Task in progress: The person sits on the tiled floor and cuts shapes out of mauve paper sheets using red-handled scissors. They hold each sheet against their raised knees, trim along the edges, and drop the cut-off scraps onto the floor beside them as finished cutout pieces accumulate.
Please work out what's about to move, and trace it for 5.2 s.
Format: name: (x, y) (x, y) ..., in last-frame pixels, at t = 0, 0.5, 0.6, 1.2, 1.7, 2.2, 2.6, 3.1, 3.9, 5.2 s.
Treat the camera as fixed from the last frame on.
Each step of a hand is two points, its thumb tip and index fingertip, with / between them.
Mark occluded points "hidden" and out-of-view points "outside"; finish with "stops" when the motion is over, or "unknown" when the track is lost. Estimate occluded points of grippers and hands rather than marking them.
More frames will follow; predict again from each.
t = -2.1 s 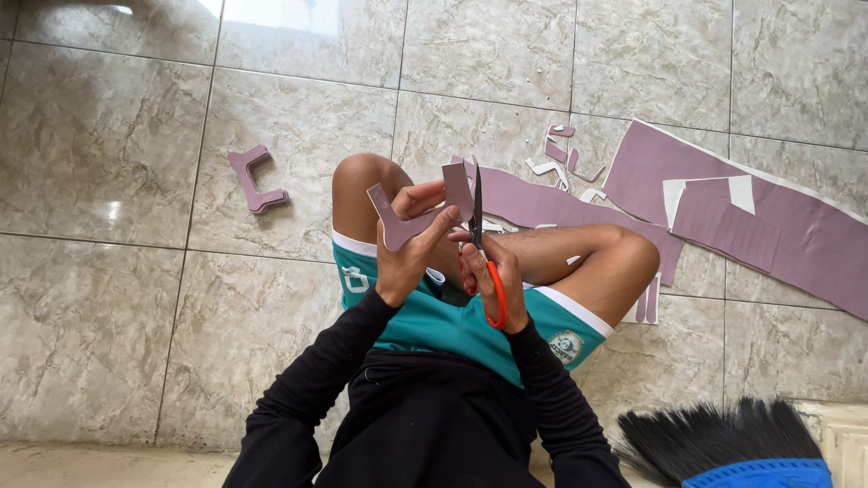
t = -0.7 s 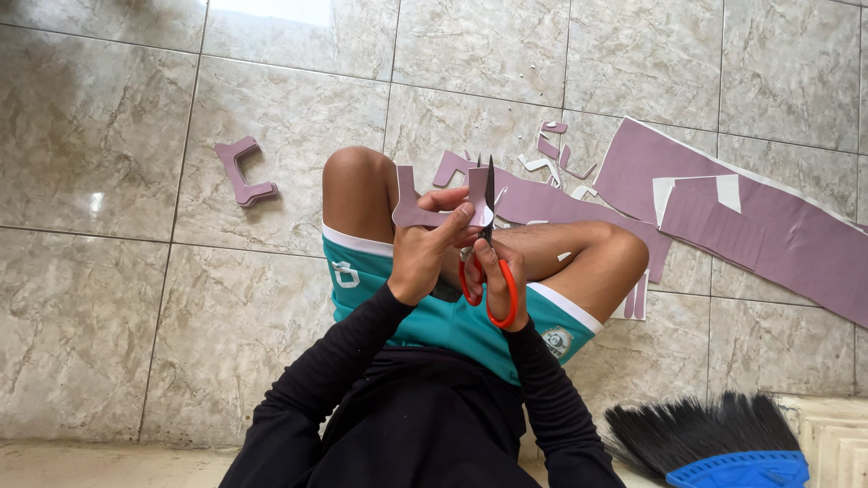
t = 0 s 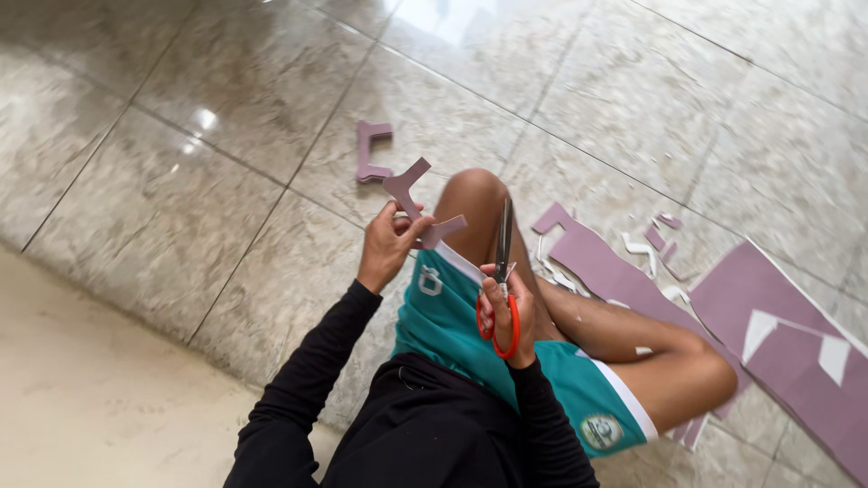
red-handled scissors: (500, 285) (417, 234) (424, 235) (416, 235) (504, 243) (628, 316) (588, 292) (597, 298) (592, 300) (579, 302)
U-shaped mauve paper cutout: (411, 207) (364, 149) (366, 150) (371, 150) (360, 146) stops
long mauve paper strip: (624, 282) (624, 282) (624, 282) (624, 282) (624, 282) (624, 282) (624, 282) (642, 308) (638, 265) (579, 233)
left hand: (429, 217)/(419, 206) (377, 150)/(365, 145) (379, 150)/(364, 143) (377, 136)/(356, 94) (485, 223)/(500, 219) (557, 173)/(556, 171) (575, 199)/(571, 187) (586, 263)/(555, 253) (654, 227)/(643, 225) (574, 252)/(576, 259)
right hand: (489, 278)/(481, 273) (401, 229)/(404, 245) (406, 232)/(409, 248) (397, 235)/(400, 244) (519, 241)/(484, 244) (770, 349)/(726, 320) (612, 282)/(573, 269) (634, 290)/(585, 266) (618, 297)/(575, 273) (586, 291)/(561, 278)

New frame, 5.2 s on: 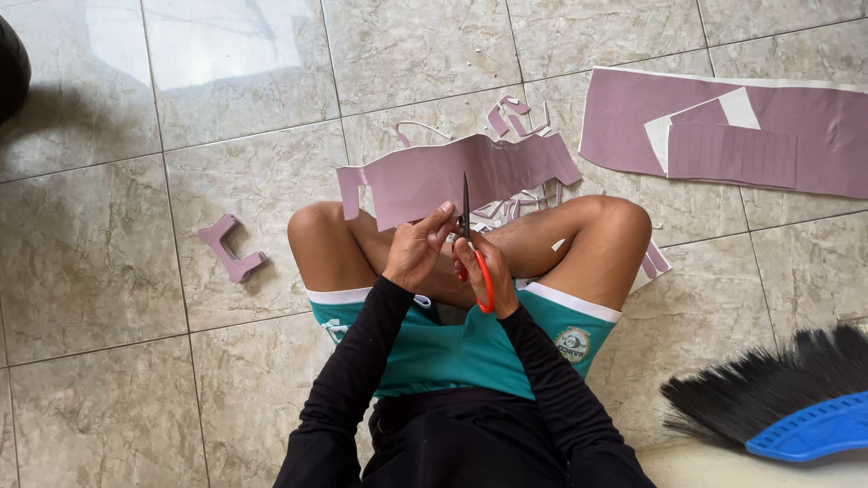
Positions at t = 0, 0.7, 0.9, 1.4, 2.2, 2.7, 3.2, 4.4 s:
long mauve paper strip: (458, 174) (428, 170) (425, 170) (434, 159) (490, 151) (491, 162) (498, 171) (472, 161)
left hand: (442, 208)/(449, 210) (408, 205)/(411, 208) (408, 209)/(409, 200) (421, 207)/(422, 195) (435, 188)/(426, 147) (435, 193)/(430, 153) (431, 189)/(434, 180) (428, 198)/(427, 167)
right hand: (461, 238)/(447, 236) (461, 241)/(440, 242) (458, 238)/(444, 242) (461, 240)/(478, 267) (465, 232)/(450, 241) (458, 243)/(466, 255) (456, 239)/(448, 247) (457, 252)/(452, 265)

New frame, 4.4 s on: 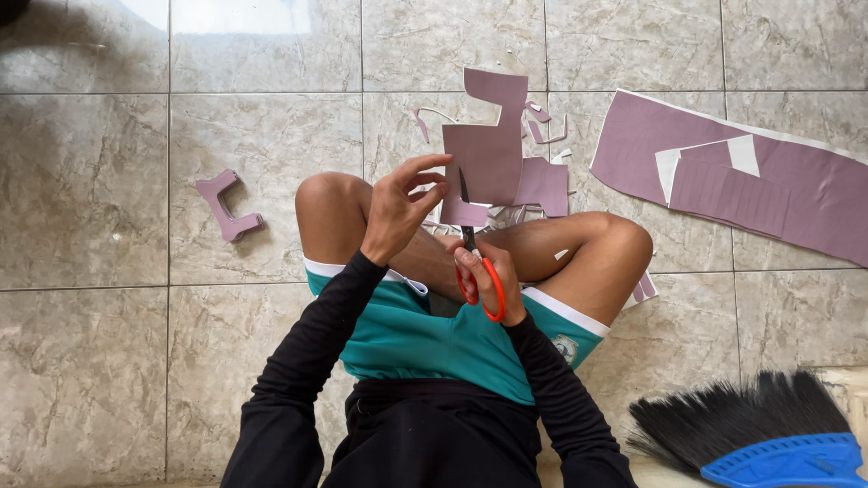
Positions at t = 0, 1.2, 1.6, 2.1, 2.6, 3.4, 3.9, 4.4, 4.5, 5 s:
red-handled scissors: (472, 251) (478, 260) (480, 265) (479, 262) (464, 248) (456, 257) (453, 250) (488, 226) (507, 219) (484, 254)
long mauve paper strip: (492, 160) (489, 176) (478, 181) (474, 183) (466, 178) (462, 182) (445, 196) stops
U-shaped mauve paper cutout: hidden hidden hidden hidden hidden hidden (391, 247) (415, 272) (426, 239) (402, 176)
left hand: (444, 189)/(448, 158) (452, 208)/(449, 176) (439, 184)/(433, 148) (440, 196)/(443, 177) (435, 207)/(431, 189) (437, 214)/(436, 187) (373, 205)/(400, 191) (422, 223)/(446, 210) (444, 219)/(452, 191) (436, 190)/(425, 150)
right hand: (462, 248)/(454, 261) (463, 244)/(449, 243) (462, 250)/(453, 260) (463, 247)/(448, 252) (459, 246)/(442, 259) (448, 253)/(439, 270) (447, 252)/(438, 260) (468, 232)/(468, 229) (474, 221)/(482, 212) (478, 256)/(467, 260)

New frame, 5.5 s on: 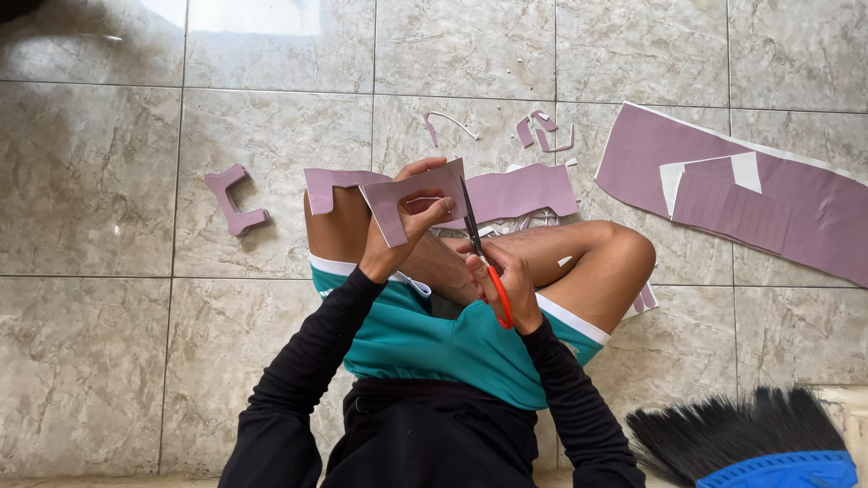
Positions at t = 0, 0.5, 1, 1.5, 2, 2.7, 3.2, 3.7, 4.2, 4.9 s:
U-shaped mauve paper cutout: (412, 186) (414, 191) (435, 217) (439, 219) (431, 207) (429, 195) (454, 170) (462, 182) (460, 177) (465, 209)
left hand: (450, 203)/(441, 160) (443, 195)/(443, 173) (459, 215)/(457, 199) (464, 218)/(460, 202) (457, 216)/(461, 197) (465, 223)/(458, 194) (455, 213)/(450, 179) (453, 209)/(454, 191) (458, 214)/(452, 193) (463, 224)/(461, 193)

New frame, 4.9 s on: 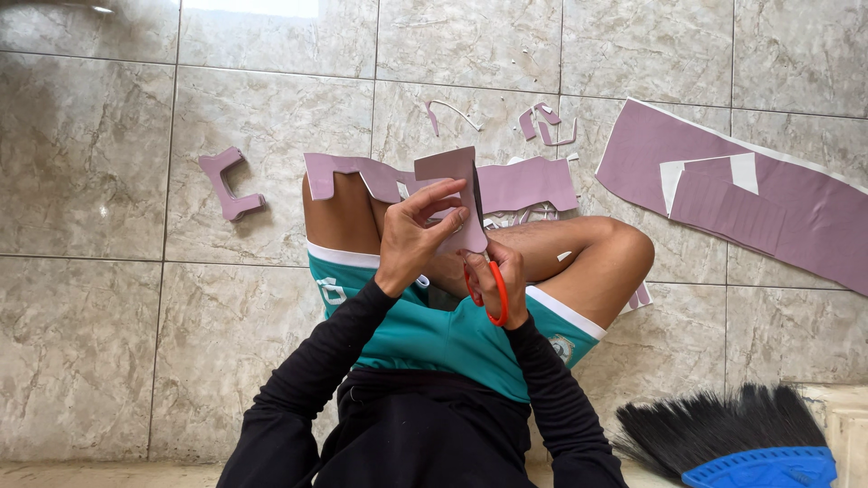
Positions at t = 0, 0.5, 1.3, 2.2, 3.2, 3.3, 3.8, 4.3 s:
red-handled scissors: (484, 256) (485, 252) (486, 247) (481, 251) (475, 247) (476, 248) (470, 249) (468, 249)
U-shaped mauve paper cutout: (467, 201) (468, 232) (478, 245) (444, 228) (415, 198) (415, 197) (419, 211) (425, 213)
left hand: (464, 216)/(463, 184) (456, 206)/(454, 186) (466, 220)/(461, 192) (467, 223)/(446, 188) (441, 198)/(443, 176) (438, 199)/(442, 177) (445, 205)/(445, 183) (454, 208)/(453, 185)
right hand: (471, 251)/(460, 257) (470, 253)/(453, 240) (473, 247)/(457, 242) (465, 244)/(462, 256) (461, 245)/(453, 253) (462, 247)/(456, 255) (462, 244)/(450, 262) (462, 238)/(448, 261)

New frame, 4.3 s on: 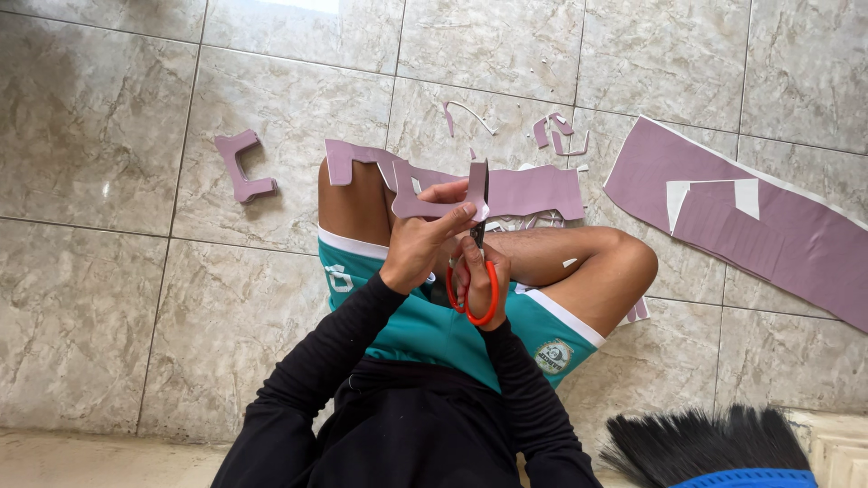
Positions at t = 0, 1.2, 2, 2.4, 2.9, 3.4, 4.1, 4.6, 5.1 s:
red-handled scissors: (476, 249) (378, 267) (455, 282) (473, 287) (489, 286) (488, 275) (527, 242) (494, 262) (502, 264)
long mauve paper strip: (496, 191) (496, 191) (481, 190) (495, 197) (520, 188) (516, 194) (536, 188) stops
U-shaped mauve paper cutout: (439, 209) (240, 161) stops
angular mauve paper piece: hidden hidden hidden hidden hidden hidden (465, 235) (440, 163) (443, 166)
left hand: (467, 207)/(467, 185) (261, 156)/(213, 119) (396, 160)/(415, 164) (415, 204)/(407, 188) (464, 187)/(453, 197) (466, 209)/(443, 219) (477, 244)/(465, 243) (470, 191)/(468, 176) (472, 200)/(474, 184)
right hand: (471, 238)/(455, 259) (364, 268)/(368, 284) (449, 278)/(437, 289) (466, 284)/(453, 295) (484, 283)/(470, 273) (480, 276)/(482, 298) (500, 242)/(503, 235) (489, 262)/(473, 262) (492, 264)/(483, 277)

